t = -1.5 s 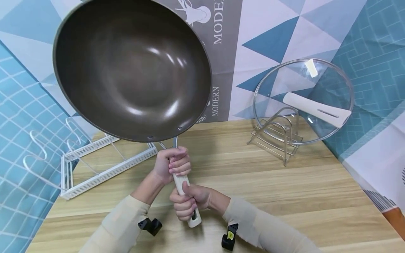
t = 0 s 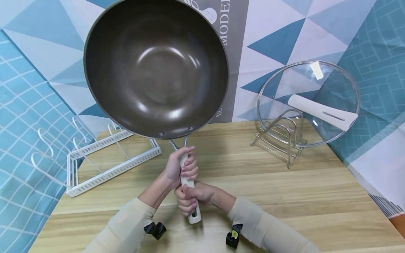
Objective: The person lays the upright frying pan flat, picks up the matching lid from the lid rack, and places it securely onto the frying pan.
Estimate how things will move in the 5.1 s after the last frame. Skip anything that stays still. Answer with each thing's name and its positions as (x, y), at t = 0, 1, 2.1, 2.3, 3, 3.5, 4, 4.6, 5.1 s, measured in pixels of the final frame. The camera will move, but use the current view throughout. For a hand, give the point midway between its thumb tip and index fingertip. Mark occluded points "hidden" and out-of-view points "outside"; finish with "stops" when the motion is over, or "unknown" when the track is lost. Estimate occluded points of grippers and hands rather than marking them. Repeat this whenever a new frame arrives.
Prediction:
dark frying pan with white handle: (158, 77) (169, 80) (178, 85) (180, 85) (190, 88) (194, 91) (194, 99) (194, 109) (193, 117)
left hand: (184, 157) (188, 158) (196, 161) (197, 160) (208, 161) (214, 161) (217, 165) (219, 169) (221, 171)
right hand: (184, 193) (188, 195) (190, 201) (192, 201) (201, 202) (207, 202) (211, 206) (216, 210) (221, 212)

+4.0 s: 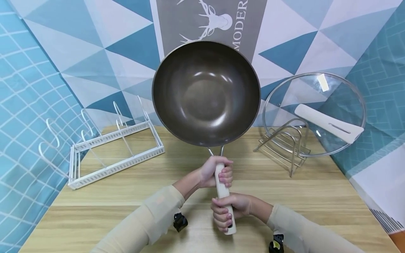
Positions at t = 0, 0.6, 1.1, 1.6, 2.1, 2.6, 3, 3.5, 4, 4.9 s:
dark frying pan with white handle: (206, 100) (205, 110) (203, 118) (203, 123) (204, 132) (205, 137) (207, 138) (209, 140) (210, 142) (211, 143)
left hand: (224, 168) (226, 172) (227, 174) (229, 176) (230, 179) (230, 181) (233, 182) (237, 181) stops
right hand: (217, 208) (221, 212) (227, 214) (231, 215) (232, 217) (233, 218) (237, 217) (243, 216) (244, 217) (240, 214)

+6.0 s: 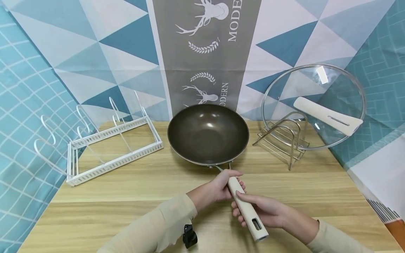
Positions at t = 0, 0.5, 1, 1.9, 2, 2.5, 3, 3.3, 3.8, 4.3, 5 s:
left hand: (239, 179) (240, 183) (239, 190) (235, 193) (234, 193) (227, 196) (213, 199) (208, 200) (197, 198) (191, 196) (187, 199)
right hand: (233, 202) (245, 188) (246, 160) (242, 148) (243, 148) (243, 147) (245, 146) stops

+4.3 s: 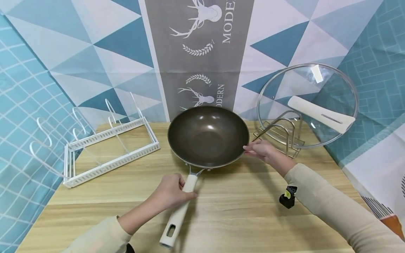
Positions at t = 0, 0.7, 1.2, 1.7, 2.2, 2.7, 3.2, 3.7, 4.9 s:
left hand: (186, 195) (182, 199) (178, 199) (172, 199) (171, 199) (169, 198) (168, 197) (165, 196) (162, 197)

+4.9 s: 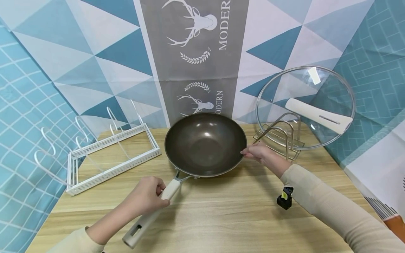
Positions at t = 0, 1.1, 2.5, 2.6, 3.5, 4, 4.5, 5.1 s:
left hand: (163, 201) (158, 200) (151, 195) (151, 195) (149, 193) (148, 193) (147, 191) (145, 189)

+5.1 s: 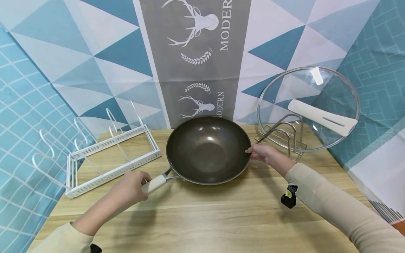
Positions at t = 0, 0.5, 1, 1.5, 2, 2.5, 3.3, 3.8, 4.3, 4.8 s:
left hand: (145, 192) (144, 190) (141, 187) (140, 186) (139, 183) (137, 179) (135, 174) (135, 174) (134, 172) (134, 170)

